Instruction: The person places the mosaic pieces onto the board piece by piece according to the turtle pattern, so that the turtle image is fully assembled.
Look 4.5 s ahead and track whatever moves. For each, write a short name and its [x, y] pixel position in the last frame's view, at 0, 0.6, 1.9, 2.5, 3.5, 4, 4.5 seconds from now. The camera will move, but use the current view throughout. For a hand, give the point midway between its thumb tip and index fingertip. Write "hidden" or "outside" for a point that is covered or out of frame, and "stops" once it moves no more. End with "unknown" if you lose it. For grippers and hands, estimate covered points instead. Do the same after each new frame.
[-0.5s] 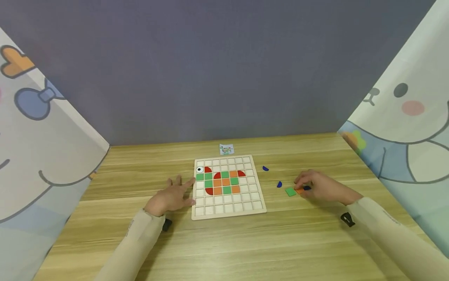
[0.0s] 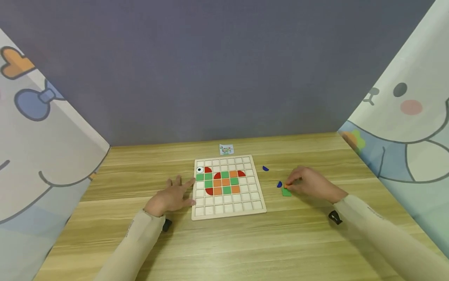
orange square tile: [286, 187] [245, 180] stops
green square tile: [286, 193] [286, 193] [286, 193] [286, 193] [276, 188] [247, 188] [244, 188]
right hand: [289, 191] [245, 187] [245, 187] [279, 189] [282, 193] [250, 193] [246, 194]

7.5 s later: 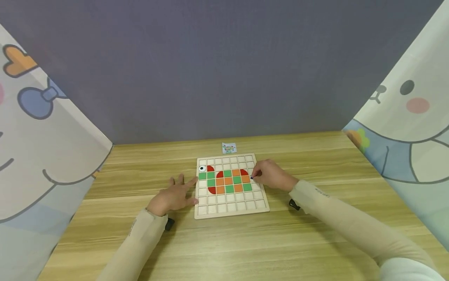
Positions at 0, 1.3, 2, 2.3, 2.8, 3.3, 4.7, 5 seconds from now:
blue semicircle tile: [282, 184] [282, 184] [282, 184] [282, 185] [279, 184] [276, 184] [221, 201] [221, 201]
right hand: [254, 181] [251, 181] [273, 181] [281, 192] [280, 187] [278, 188] [228, 200] [263, 187]

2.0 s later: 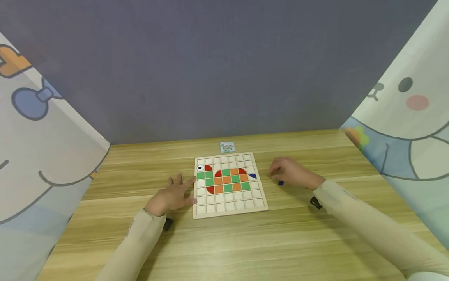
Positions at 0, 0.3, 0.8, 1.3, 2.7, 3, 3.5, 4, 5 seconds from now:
blue semicircle tile: [281, 183] [281, 183] [277, 183] [274, 182] [220, 200] stops
blue semicircle tile: hidden hidden hidden hidden [309, 186] [309, 186] [309, 186] [294, 187] [245, 198]
right hand: [271, 180] [279, 190] [279, 186] [277, 187] [226, 199] [261, 186] [310, 189] [297, 192] [248, 204]

